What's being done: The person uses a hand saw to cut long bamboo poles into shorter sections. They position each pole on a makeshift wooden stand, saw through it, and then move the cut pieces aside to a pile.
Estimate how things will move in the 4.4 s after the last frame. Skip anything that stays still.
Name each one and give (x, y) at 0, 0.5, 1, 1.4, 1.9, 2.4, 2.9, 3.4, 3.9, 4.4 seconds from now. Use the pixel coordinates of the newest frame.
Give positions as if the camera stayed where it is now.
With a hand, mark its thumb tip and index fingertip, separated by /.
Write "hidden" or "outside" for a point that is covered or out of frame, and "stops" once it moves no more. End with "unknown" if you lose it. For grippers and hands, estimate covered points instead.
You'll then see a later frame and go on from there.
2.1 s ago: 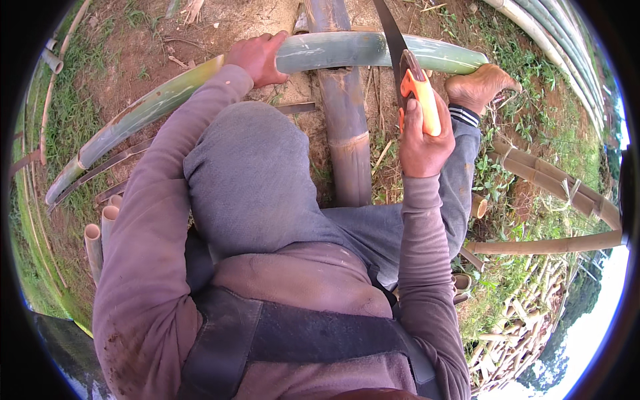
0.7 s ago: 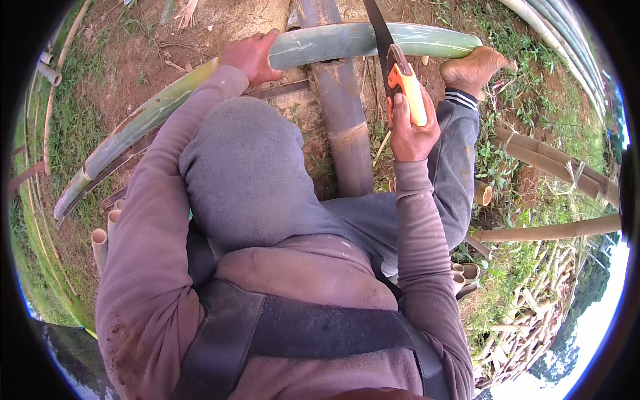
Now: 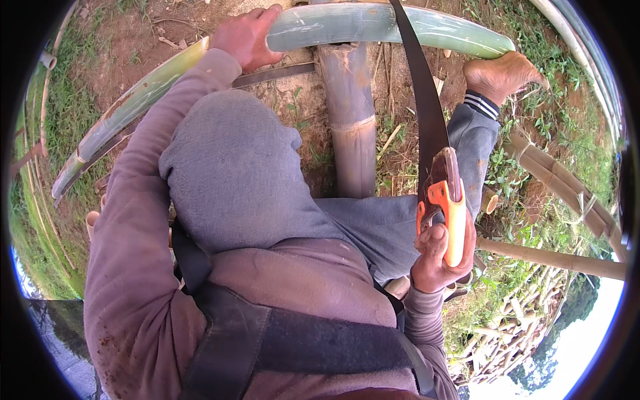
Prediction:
hand saw with orange handle: (437, 160) (426, 136) (412, 62) (423, 52) (423, 51) (412, 37) (423, 35) (428, 59) (424, 140) (419, 155)
long green bamboo pole: (185, 64) (186, 61) (186, 58) (183, 64) (163, 73) (160, 77) (176, 69) (187, 64) stops
left hand: (276, 50)/(281, 8) (278, 51)/(281, 9) (278, 49)/(280, 7) (276, 55)/(277, 12) (277, 54)/(287, 16) (285, 54)/(293, 13) (293, 48)/(291, 9) (295, 50)/(292, 13) (288, 52)/(289, 11) (288, 53)/(287, 15)
right hand: (438, 219)/(460, 196) (422, 179)/(441, 160) (409, 104)/(428, 89) (434, 96)/(447, 81) (420, 104)/(435, 92) (402, 90)/(422, 78) (426, 72)/(444, 54) (435, 113)/(456, 95) (420, 192)/(448, 173) (414, 210)/(438, 189)

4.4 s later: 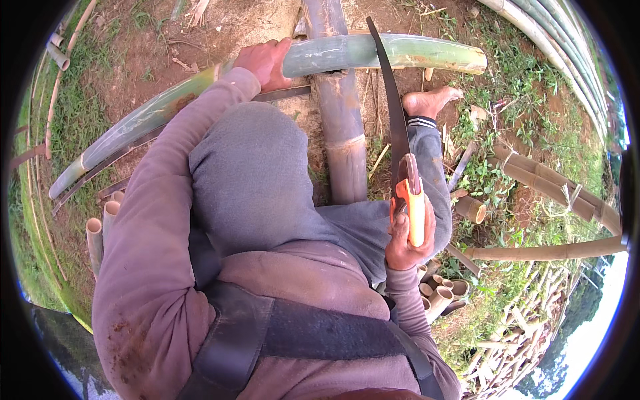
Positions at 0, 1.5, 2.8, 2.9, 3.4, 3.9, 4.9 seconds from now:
hand saw with orange handle: (403, 160) (412, 154) (400, 92) (396, 57) (395, 62) (399, 98) (406, 165)
right hand: (402, 209)/(422, 189) (414, 205)/(434, 183) (402, 136)/(421, 120) (397, 103)/(415, 88) (397, 107)/(416, 92) (399, 136)/(418, 121) (404, 204)/(419, 191)

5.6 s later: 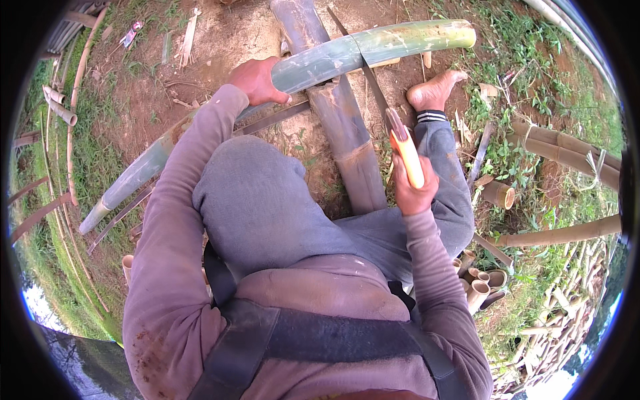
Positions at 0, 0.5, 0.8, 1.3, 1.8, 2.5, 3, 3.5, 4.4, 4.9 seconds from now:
hand saw with orange handle: (392, 120) (397, 147) (371, 84) (369, 71) (375, 109) (369, 107) stops
long green bamboo pole: (185, 128) (174, 139) (163, 146) (159, 149) (164, 145) (266, 83) (270, 69) (285, 39) (198, 129) (182, 147)
short green bamboo offcut: hidden hidden hidden (447, 60) (447, 60) (462, 106) (510, 237) (509, 391) hidden hidden
left hand: (284, 102)/(277, 70) (280, 101)/(271, 70) (278, 97)/(268, 65) (278, 100)/(269, 67) (278, 102)/(269, 70) (278, 101)/(272, 70) (280, 90)/(271, 64) (270, 72)/(264, 50) (158, 159)/(160, 173) (148, 164)/(157, 156)
right hand: (393, 156)/(402, 156) (394, 181)/(402, 179) (373, 115)/(382, 114) (369, 99)/(378, 100) (370, 162)/(389, 146) (435, 102)/(400, 87) (491, 157)/(479, 127) (518, 296)/(520, 264) (390, 110)/(401, 94) (371, 37)/(394, 44)

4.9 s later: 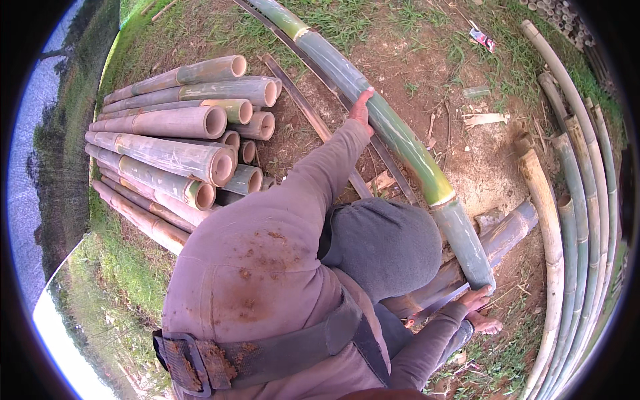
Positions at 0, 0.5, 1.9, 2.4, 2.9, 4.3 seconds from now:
long green bamboo pole: (385, 122) (365, 90) (171, 145) (171, 145) hidden hidden
green lighter: hidden (291, 177) (291, 177) (291, 177) hidden (388, 392)
left hand: (369, 87)/(374, 93) (354, 83)/(360, 84) (178, 182)/(168, 191) (273, 151)/(272, 140) (297, 135)/(298, 125) (462, 288)/(478, 289)
right hand: (492, 285)/(485, 294) (548, 280)/(544, 283) (277, 282)/(260, 266) (439, 302)/(446, 299) (424, 295)/(429, 294) (386, 393)/(382, 398)

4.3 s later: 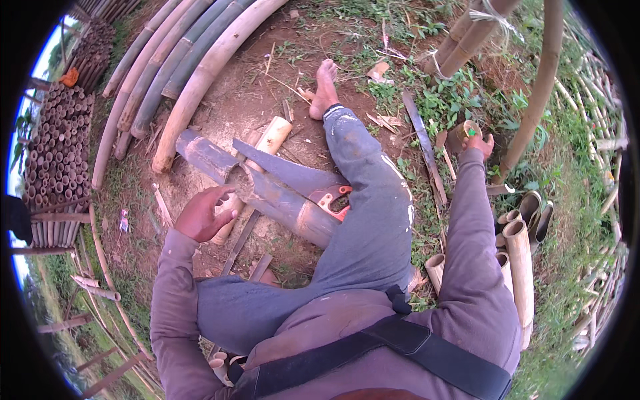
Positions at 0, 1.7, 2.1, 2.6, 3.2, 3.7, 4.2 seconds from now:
long pale bamboo pole: (212, 65) (232, 41) (233, 36) (260, 79) (292, 89) (281, 96) (233, 175)
left hand: (234, 213)/(232, 186) (152, 169)/(160, 177) (130, 165)/(152, 158) (173, 209)/(176, 210) (205, 230)/(219, 219) (195, 250)/(177, 220) (153, 323)/(153, 306)
right hand: (474, 131)/(485, 130) (309, 205)/(312, 194) (311, 207)/(317, 198) (307, 202)/(315, 195) (295, 140)/(303, 139) (314, 53)/(297, 53) (279, 134)/(270, 141)

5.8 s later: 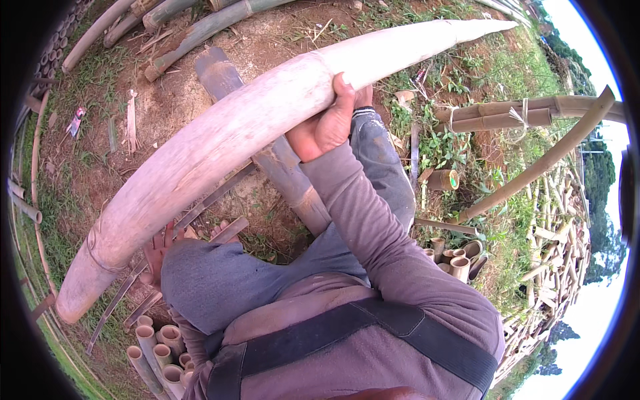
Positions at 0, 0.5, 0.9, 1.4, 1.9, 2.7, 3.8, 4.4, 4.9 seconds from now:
long pale bamboo pole: (275, 100) (287, 121) (215, 146) (197, 160) (199, 164) (214, 166) (176, 162) (176, 157) (176, 157)
long thin bamboo strip: (185, 220) (185, 220) (185, 220) (185, 220) (185, 220) (185, 220) (185, 220) (148, 264) (144, 270)
left hand: (130, 284)/(133, 232) (103, 295)/(98, 265) (92, 282)/(96, 258) (112, 249)/(123, 237) (118, 240)/(123, 230) (141, 234)/(152, 212) (95, 259)/(97, 281) (153, 246)/(152, 254) (164, 246)/(170, 258)
right hand: (345, 73)/(314, 59) (412, 66)/(375, 56) (344, 61)/(328, 60) (344, 76)/(339, 87) (307, 157)/(316, 140) (374, 60)/(360, 72) (202, 142)/(206, 154) (253, 191)/(246, 171) (254, 198)/(239, 183)

